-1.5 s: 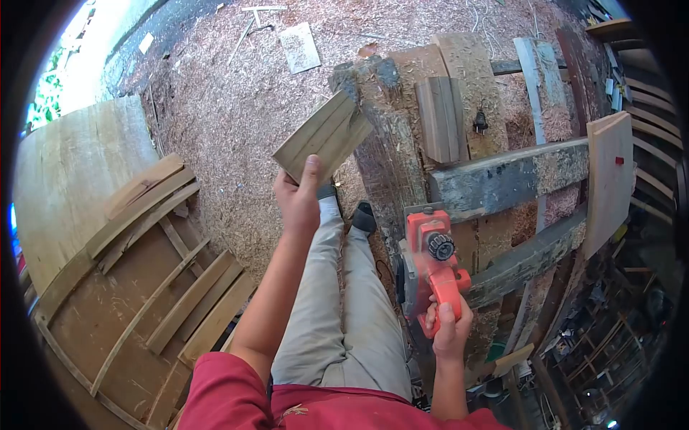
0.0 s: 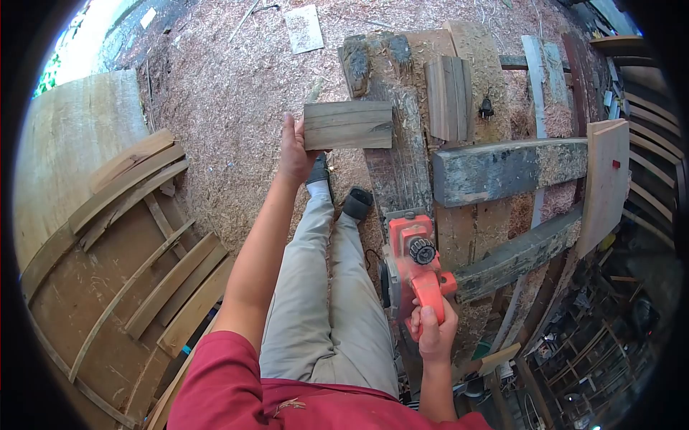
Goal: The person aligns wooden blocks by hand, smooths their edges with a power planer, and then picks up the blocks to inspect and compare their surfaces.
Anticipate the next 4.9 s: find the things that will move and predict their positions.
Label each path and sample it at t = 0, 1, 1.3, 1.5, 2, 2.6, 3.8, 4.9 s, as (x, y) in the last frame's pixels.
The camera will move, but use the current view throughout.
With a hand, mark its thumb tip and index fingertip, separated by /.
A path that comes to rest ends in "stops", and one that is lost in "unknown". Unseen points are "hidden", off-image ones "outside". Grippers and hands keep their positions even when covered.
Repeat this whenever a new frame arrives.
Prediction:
orange electric hand planer: (417, 271) (428, 280) (437, 286) (438, 289) (440, 289) (441, 288) (427, 277) (419, 264)
short striped wooden block: (348, 125) (391, 150) (410, 161) stops
short striped wooden block: (450, 98) (450, 98) (450, 98) (450, 98) (450, 98) (467, 107) (348, 138) (377, 146)
short striped wooden block: (464, 99) (464, 99) (464, 99) (464, 99) (464, 99) (485, 113) (472, 102) (472, 102)
left hand: (284, 114)/(323, 112) (347, 168)/(355, 161) (366, 183)/(365, 179) (375, 176)/(371, 173) (475, 121)/(432, 72) (469, 137)/(498, 79) (294, 156)/(330, 99) (376, 178)/(384, 167)
right hand: (425, 305)/(417, 303) (434, 309)/(424, 308) (441, 314)/(431, 312) (442, 317)/(432, 314) unknown

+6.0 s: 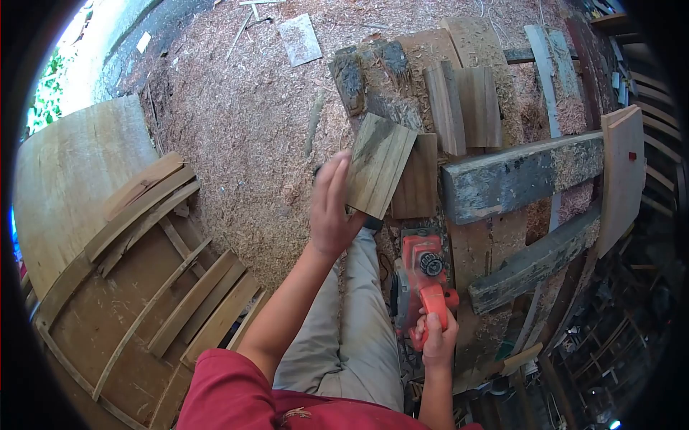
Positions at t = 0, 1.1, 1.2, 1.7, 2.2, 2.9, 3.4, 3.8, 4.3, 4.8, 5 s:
orange electric hand planer: (426, 283) (443, 299) (442, 296) (440, 294) (418, 275) (400, 212) (356, 135) (352, 105) (403, 220) (364, 128) (341, 82)
short striped wooden block: (380, 166) (382, 171) (383, 174) (377, 161) (377, 158) (380, 138) (382, 140) (384, 142) stops
left hand: (373, 197)/(347, 161) (389, 194)/(358, 166) (389, 201)/(358, 172) (392, 180)/(356, 155) (392, 178)/(356, 151) (401, 182)/(364, 152) (404, 184)/(374, 153) (401, 185)/(378, 155) (391, 181)/(369, 155) (403, 183)/(376, 154) (404, 183)/(374, 152)
right hand: (432, 311)/(422, 311) (453, 341)/(442, 331) (455, 340)/(442, 328) (457, 346)/(446, 334) (436, 322)/(427, 320) (411, 263)/(410, 274) (373, 168)/(377, 200) (397, 132)/(386, 168) (419, 272)/(416, 281) (386, 163)/(385, 189) (379, 95)/(373, 125)

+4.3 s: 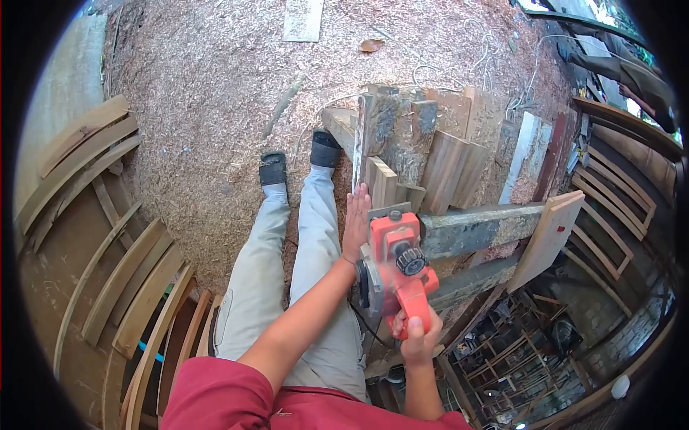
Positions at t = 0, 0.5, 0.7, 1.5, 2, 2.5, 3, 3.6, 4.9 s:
orange electric hand planer: (399, 271) (410, 209) (422, 176) (403, 275) (429, 287) (418, 294) (411, 291) (414, 288) (416, 298)
short striped wooden block: (381, 185) (382, 185) (383, 185) (385, 186) (340, 192) (340, 181) (335, 177) (337, 180) (371, 211)
left hand: (374, 216)/(366, 192) (385, 221)/(372, 193) (387, 223)/(373, 192) (369, 214)/(367, 192) (342, 230)/(331, 200) (321, 175)/(317, 161) (282, 146)/(309, 149) (287, 159)/(313, 157) (361, 240)/(351, 214)
right hand: (414, 316)/(401, 316) (433, 259)/(415, 265) (462, 227)/(432, 227) (425, 323)/(408, 310) (445, 333)/(426, 319) (429, 335)/(412, 325) (422, 331)/(406, 322) (424, 328)/(408, 317) (425, 334)/(409, 324)

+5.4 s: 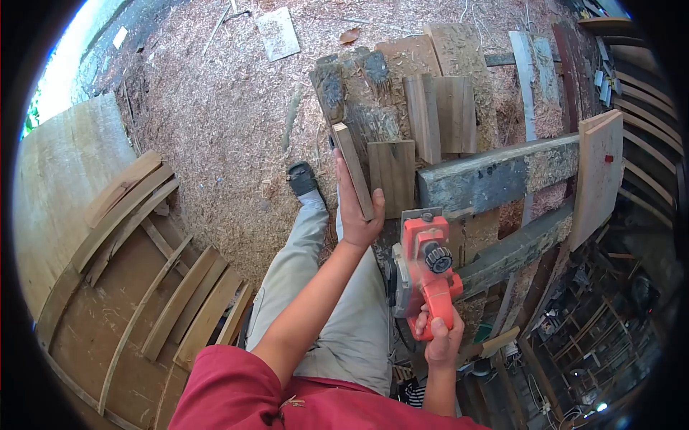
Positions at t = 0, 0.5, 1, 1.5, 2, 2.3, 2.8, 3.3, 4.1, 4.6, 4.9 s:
orange electric hand planer: (427, 274) (413, 281) (390, 269) (382, 258) (383, 243) (383, 238) (374, 223) (366, 207) (358, 188) (353, 174) (347, 159)
short striped wooden block: (353, 172) (354, 172) (355, 166) (357, 162) (356, 156) (357, 153) (353, 145) (354, 138) (353, 135) hidden hidden
left hand: (374, 192)/(338, 160) (366, 185)/(335, 154) (369, 183)/(335, 152) (375, 180)/(338, 151) (378, 179)/(338, 151) (377, 178)/(341, 151) (378, 180)/(338, 152) (372, 179)/(342, 151) (372, 182)/(346, 154) (376, 181)/(341, 152) (376, 181)/(351, 154)
right hand: (437, 317)/(425, 308) (422, 326)/(414, 319) (399, 314)/(397, 310) (393, 303)/(389, 302) (392, 292)/(389, 289) (392, 287)/(390, 284) (387, 274)/(384, 274) (382, 258)/(381, 266) (376, 240)/(375, 251) (372, 225)/(371, 237) (367, 209)/(369, 223)

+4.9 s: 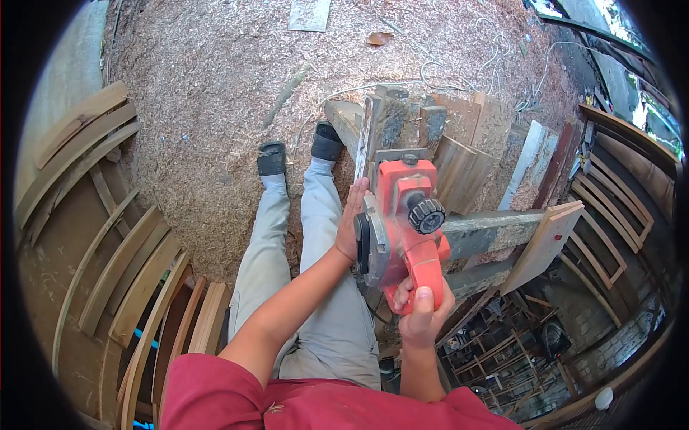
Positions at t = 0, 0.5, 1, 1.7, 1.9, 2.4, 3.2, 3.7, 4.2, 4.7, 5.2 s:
orange electric hand planer: (409, 230) (416, 206) (451, 202) (412, 301) (418, 300) (436, 294) (438, 290) stops
short striped wooden block: hidden hidden (383, 207) (366, 239) (384, 247) (424, 272) (418, 279) (381, 298) (382, 340) (334, 394) outside
left hand: (383, 218)/(372, 189) (385, 217)/(378, 198) (377, 218)/(366, 189) (346, 255)/(338, 225) (365, 237)/(362, 214) (427, 259)/(415, 237) (415, 262)/(406, 254) (373, 290)/(369, 265) (367, 324)/(374, 315) (317, 393)/(332, 376) outside
right hand: (422, 285)/(408, 286) (440, 259)/(420, 263) (492, 259)/(457, 237) (434, 332)/(418, 322) (435, 330)/(423, 322) (453, 322)/(447, 318) (454, 319)/(448, 313) (455, 337)/(461, 327) (395, 351)/(411, 335) (336, 403)/(370, 387) outside

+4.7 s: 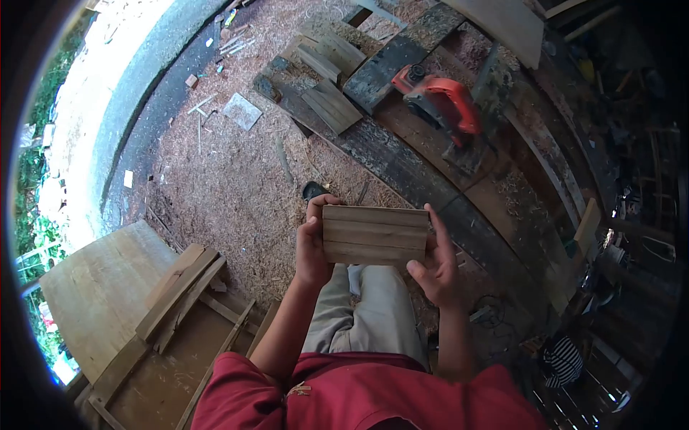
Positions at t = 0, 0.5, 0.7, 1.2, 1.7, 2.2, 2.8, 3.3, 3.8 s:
short striped wooden block: (332, 106) (332, 106) (332, 106) (332, 106) (332, 106) (332, 106) (332, 106) (332, 106) (307, 95)
short striped wooden block: (375, 235) (400, 383) (397, 410) outside (345, 417) outside (436, 370) (343, 174) (336, 104)
left hand: (313, 218)/(333, 201) (307, 389)/(339, 349) (305, 428)/(331, 383) outside/(324, 388) (278, 402)/(291, 375) outside/(339, 411) (364, 357)/(384, 313) (296, 177)/(304, 142) (306, 94)/(311, 74)
right hand: (411, 261)/(431, 206) (430, 402)/(480, 348) (424, 425)/(477, 372) outside/(460, 406) outside/(404, 429) outside/(466, 423) (429, 410)/(486, 368) (346, 222)/(388, 171) (331, 122)/(363, 105)

